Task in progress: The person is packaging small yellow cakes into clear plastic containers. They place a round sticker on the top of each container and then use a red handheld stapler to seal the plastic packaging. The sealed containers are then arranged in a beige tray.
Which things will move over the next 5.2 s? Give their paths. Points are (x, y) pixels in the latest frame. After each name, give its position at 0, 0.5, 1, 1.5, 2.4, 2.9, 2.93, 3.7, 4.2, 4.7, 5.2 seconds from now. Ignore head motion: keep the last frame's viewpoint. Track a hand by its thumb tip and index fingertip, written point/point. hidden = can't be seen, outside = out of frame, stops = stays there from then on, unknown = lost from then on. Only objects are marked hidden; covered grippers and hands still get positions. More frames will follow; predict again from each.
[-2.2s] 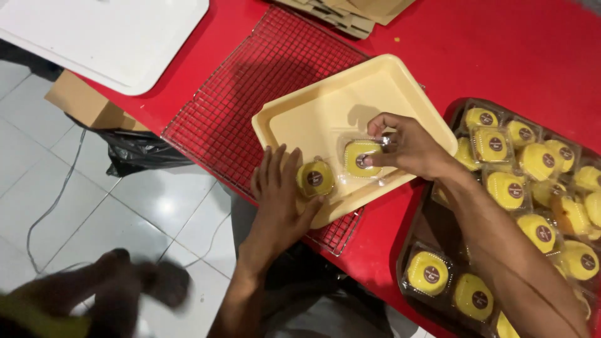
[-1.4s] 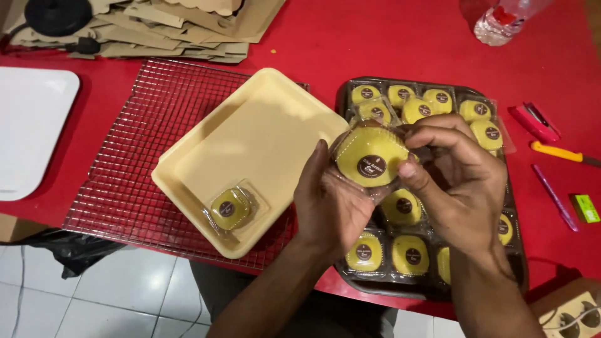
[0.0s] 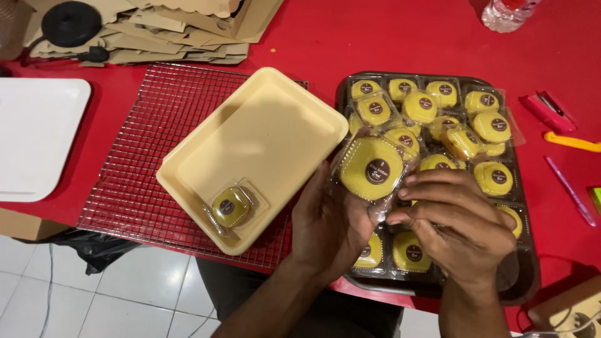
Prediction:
yellow cake in clear plastic container: (370, 169) (387, 182) (378, 183) (374, 193) (359, 178) (364, 159) (367, 159) (344, 171) (338, 183) (350, 189) (340, 217)
left hand: (327, 162)/(365, 134) (347, 172)/(385, 146) (339, 176)/(374, 147) (386, 230)/(374, 174) (375, 229)/(342, 149) (375, 210)/(350, 207) (373, 210)/(355, 200) (344, 205)/(330, 175) (335, 192)/(332, 159) (330, 184)/(340, 161) (296, 193)/(334, 175)
right hand: (400, 209)/(402, 209) (400, 227)/(415, 217) (409, 221)/(414, 221) (413, 241)/(431, 263) (377, 226)/(377, 217) (376, 200)/(385, 212) (377, 200)/(385, 214) (363, 191)/(359, 194) (368, 198)/(357, 209) (402, 191)/(392, 192) (409, 149)/(423, 145)

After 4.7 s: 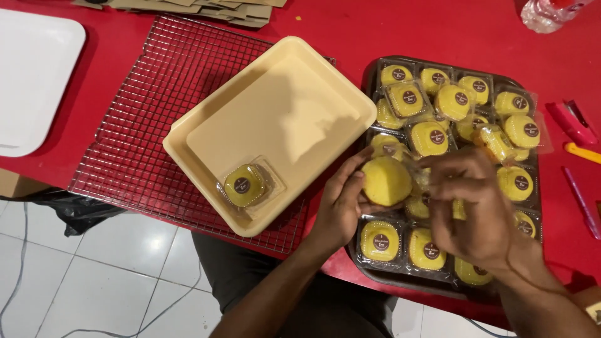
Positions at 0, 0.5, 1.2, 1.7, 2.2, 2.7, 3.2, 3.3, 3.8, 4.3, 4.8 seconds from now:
yellow cake in clear plastic container: (386, 181) (377, 211) (380, 254) (384, 255) (386, 250) (375, 253) (369, 256) (370, 252) (375, 232) (368, 209) (365, 198)
left hand: (362, 172)/(372, 149) (334, 180)/(369, 164) (346, 200)/(372, 192) (360, 198)/(411, 212) (364, 198)/(398, 190) (362, 199)/(396, 212) (360, 211)/(394, 203) (360, 209)/(391, 196) (349, 206)/(375, 184) (355, 194)/(366, 174) (366, 209)/(338, 195)
right hand: (443, 189)/(442, 190) (463, 146)/(484, 143) (419, 169)/(408, 163) (412, 179)/(408, 169) (422, 191)/(434, 187) (423, 219)/(419, 208) (412, 213)/(414, 214) (403, 199)/(406, 198) (401, 228)/(405, 221) (415, 206)/(427, 205) (410, 204)/(420, 210)

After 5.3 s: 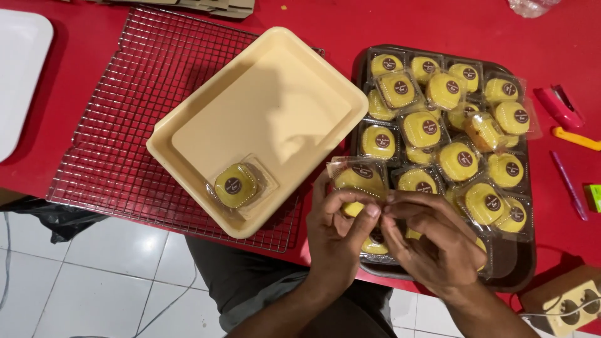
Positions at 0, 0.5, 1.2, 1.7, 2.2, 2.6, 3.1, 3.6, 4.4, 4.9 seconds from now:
yellow cake in clear plastic container: (359, 188) (362, 188) (315, 185) (293, 190) (295, 193) (303, 190) (296, 182) (295, 180) (302, 188) (307, 179)
left hand: (377, 207)/(374, 210) (370, 202)/(376, 209) (311, 196)/(314, 214) (301, 210)/(306, 207) (301, 211)/(308, 206) (311, 210)/(322, 208) (309, 193)/(314, 195) (302, 188)/(299, 189) (302, 206)/(306, 193) (319, 196)/(316, 195)
right hand: (377, 213)/(396, 221) (384, 223)/(420, 210) (327, 209)/(350, 236) (329, 204)/(328, 209) (331, 215)/(344, 219) (335, 208)/(354, 224) (352, 217)/(370, 217) (333, 234)/(340, 245) (311, 207)/(313, 189) (322, 203)/(315, 193)

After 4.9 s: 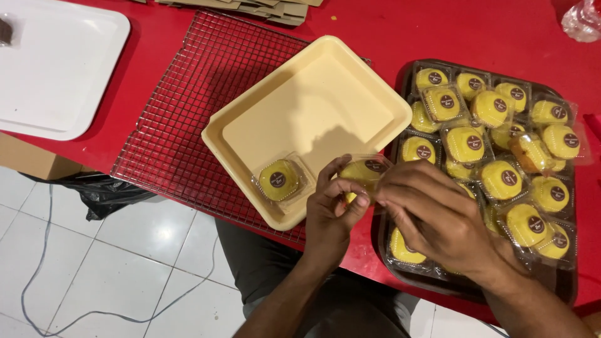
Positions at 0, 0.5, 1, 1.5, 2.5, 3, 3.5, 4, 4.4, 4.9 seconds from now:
yellow cake in clear plastic container: (362, 178) (361, 177) (358, 175) (358, 176) (360, 180) (362, 180) (362, 179) (357, 181) (340, 174) (352, 183)
left hand: (369, 196)/(366, 195) (371, 196)/(368, 196) (370, 196)/(369, 197) (372, 197)/(370, 200) (375, 202)/(374, 201) (378, 203)/(377, 204) (375, 203)/(373, 204) (366, 199)/(367, 198) (344, 182)/(346, 184) (342, 178)/(329, 157)
right hand: (379, 201)/(375, 191) (379, 192)/(383, 193) (396, 190)/(376, 199) (389, 193)/(383, 201) (393, 197)/(399, 200) (389, 216)/(400, 186) (394, 195)/(388, 216) (399, 206)/(413, 217) (369, 223)/(374, 227) (415, 200)/(397, 194)

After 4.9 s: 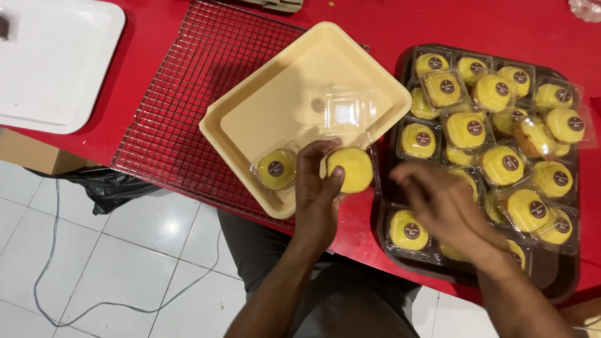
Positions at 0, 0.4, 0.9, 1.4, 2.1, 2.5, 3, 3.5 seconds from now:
yellow cake in clear plastic container: (349, 170) (368, 188) (379, 177) (443, 184) (457, 161) (445, 156) (377, 148) (317, 150)
red handheld stapler: outside outside outside outside outside outside (484, 182) (388, 183)
left hand: (339, 165)/(325, 144) (344, 178)/(328, 142) (381, 187)/(356, 143) (450, 192)/(441, 160) (470, 167)/(451, 134) (450, 164)/(441, 133) (387, 157)/(367, 122) (325, 154)/(313, 132)
right hand: (414, 187)/(395, 180) (410, 165)/(433, 118) (433, 218)/(436, 195) outside outside outside (525, 169)/(454, 146) (372, 189)/(376, 169)

